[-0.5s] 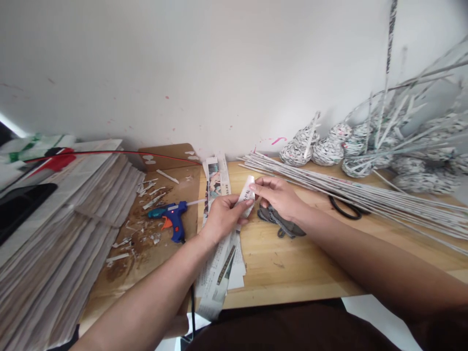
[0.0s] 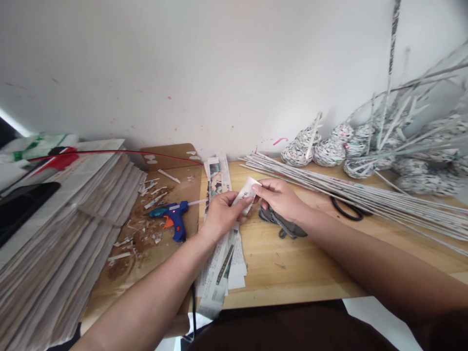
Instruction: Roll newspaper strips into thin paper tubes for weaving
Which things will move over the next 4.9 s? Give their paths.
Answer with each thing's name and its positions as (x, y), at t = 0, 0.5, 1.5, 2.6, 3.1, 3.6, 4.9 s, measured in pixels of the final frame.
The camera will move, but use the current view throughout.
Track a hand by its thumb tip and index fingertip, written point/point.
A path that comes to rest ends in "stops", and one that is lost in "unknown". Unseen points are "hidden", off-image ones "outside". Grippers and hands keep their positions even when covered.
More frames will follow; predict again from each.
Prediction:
grey cloth: (284, 224) (279, 224) (274, 217) (278, 226) stops
left hand: (254, 198)/(252, 203) (245, 191)/(244, 195) (242, 187)/(242, 191) (253, 197)/(252, 202) (256, 204)/(255, 205) (255, 198)/(253, 207) (259, 202)/(260, 211)
right hand: (251, 186)/(253, 196) (262, 206)/(270, 213) (272, 200)/(274, 198) (250, 184)/(249, 192) (250, 183)/(254, 192) (243, 193)/(247, 200) (243, 195)/(246, 197)

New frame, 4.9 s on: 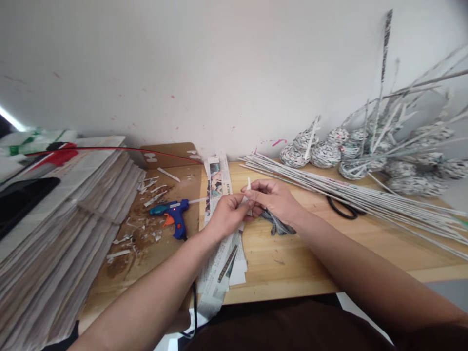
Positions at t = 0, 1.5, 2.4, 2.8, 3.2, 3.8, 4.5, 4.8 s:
newspaper strip rolled into a tube: (225, 252) (232, 250) (231, 248) (232, 247) stops
left hand: (261, 200)/(261, 209) (266, 208)/(265, 214) (267, 209)/(265, 216) (267, 209)/(265, 216) (268, 210)/(266, 218) (267, 209)/(266, 216) (268, 210)/(266, 218) (268, 210)/(266, 220)
right hand: (245, 193)/(248, 195) (250, 185)/(259, 190) (251, 187)/(254, 192) (253, 185)/(258, 190) (255, 183)/(262, 188) stops

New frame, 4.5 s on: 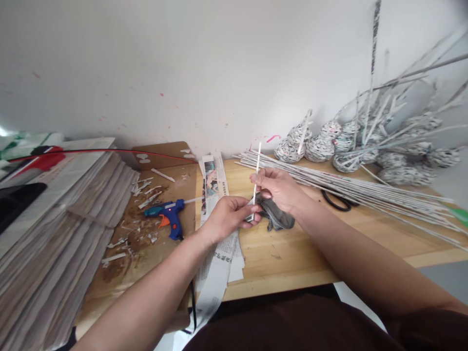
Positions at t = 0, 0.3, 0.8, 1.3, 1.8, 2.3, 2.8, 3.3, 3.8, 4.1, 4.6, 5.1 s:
newspaper strip rolled into a tube: (230, 242) (230, 242) (231, 238) (233, 240) (233, 237) (231, 226) (229, 228) (241, 211) (247, 217) stops
grey cloth: (276, 214) (276, 214) (276, 214) (276, 214) (276, 214) (275, 212) (268, 199) (268, 198) (271, 211) stops
left hand: (263, 207)/(262, 214) (262, 207)/(261, 216) (260, 204)/(261, 211) (264, 209)/(262, 216) (261, 207)/(261, 215) (252, 195)/(254, 200) (253, 197)/(253, 204) (253, 197)/(253, 202) (258, 204)/(259, 210) (259, 205)/(260, 213) (260, 208)/(261, 213) (261, 209)/(259, 215)
right hand: (251, 178)/(257, 184) (250, 180)/(256, 186) (250, 180)/(249, 186) (251, 179)/(255, 185) (249, 184)/(249, 188) (260, 205)/(263, 194) (253, 186)/(256, 186) (257, 181)/(269, 190) (247, 185)/(241, 191) (248, 182)/(247, 188) (248, 183)/(253, 187) (251, 180)/(253, 185)

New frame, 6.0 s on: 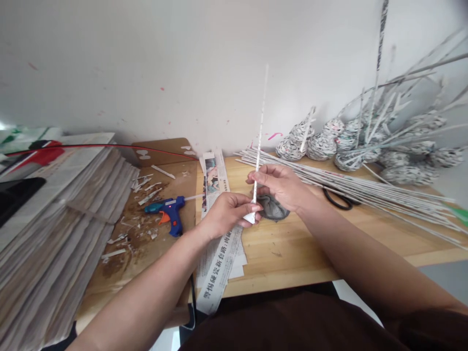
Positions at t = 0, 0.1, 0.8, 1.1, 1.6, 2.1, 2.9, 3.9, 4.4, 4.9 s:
newspaper strip rolled into a tube: (254, 198) (254, 195) (253, 193) (255, 194) (257, 196) (257, 188) (257, 176) (258, 170) (257, 163) (262, 156)
right hand: (254, 176)/(258, 181) (252, 179)/(252, 183) (251, 184)/(248, 187) (253, 180)/(254, 183) (252, 188)/(255, 191) (253, 184)/(255, 187) (253, 183)/(251, 184) (253, 184)/(253, 186) (252, 185)/(247, 187) (254, 179)/(256, 183)

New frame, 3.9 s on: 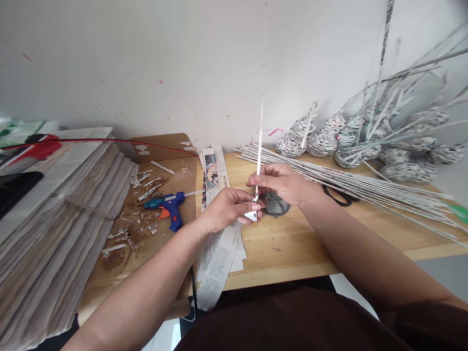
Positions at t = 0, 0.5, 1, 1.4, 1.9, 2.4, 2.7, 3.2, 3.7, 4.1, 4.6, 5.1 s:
newspaper strip rolled into a tube: (259, 166) (258, 158) (262, 151) (244, 145) (248, 139) (265, 137) (266, 133) (287, 91) (349, 100) (439, 127) (389, 132) (266, 146)
left hand: (263, 206)/(264, 207) (262, 205)/(265, 206) (263, 207)/(265, 208) (258, 194)/(260, 195) (259, 197)/(260, 198) (263, 204)/(264, 204) (263, 207)/(266, 204) (272, 208)/(271, 203) (272, 280)/(268, 259) (274, 331)/(269, 303) (258, 326)/(255, 298) (259, 344)/(247, 304)
right hand: (254, 179)/(253, 182) (253, 180)/(248, 183) (254, 174)/(256, 179) (258, 190)/(261, 190) (257, 178)/(255, 178) (255, 175)/(252, 177) (256, 176)/(257, 178) (266, 176)/(258, 177) (276, 259)/(269, 242) (288, 319)/(281, 288) (264, 340)/(250, 299) (252, 344)/(239, 283)

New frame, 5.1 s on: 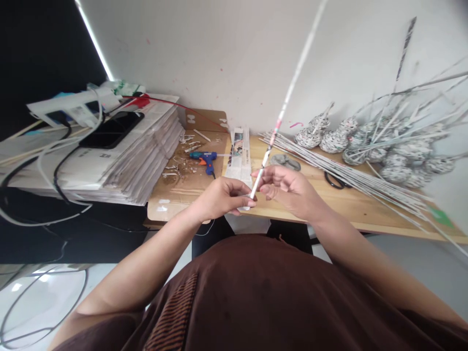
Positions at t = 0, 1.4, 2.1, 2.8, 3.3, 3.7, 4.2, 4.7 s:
newspaper strip rolled into a tube: (287, 102) (275, 108) (281, 110) (311, 113) (334, 110) (346, 135) (361, 172) (377, 179)
left hand: (259, 205)/(254, 201) (264, 217)/(260, 216) (263, 219)/(263, 218) (259, 217)/(261, 216) (253, 213)/(250, 209) (226, 178)/(226, 182) (253, 189)/(257, 202) (295, 176)/(294, 168)
right hand: (260, 191)/(256, 179) (268, 195)/(248, 190) (264, 190)/(261, 190) (267, 193)/(270, 192) (258, 205)/(259, 199) (260, 194)/(262, 192) (269, 177)/(272, 175) (309, 174)/(313, 174)

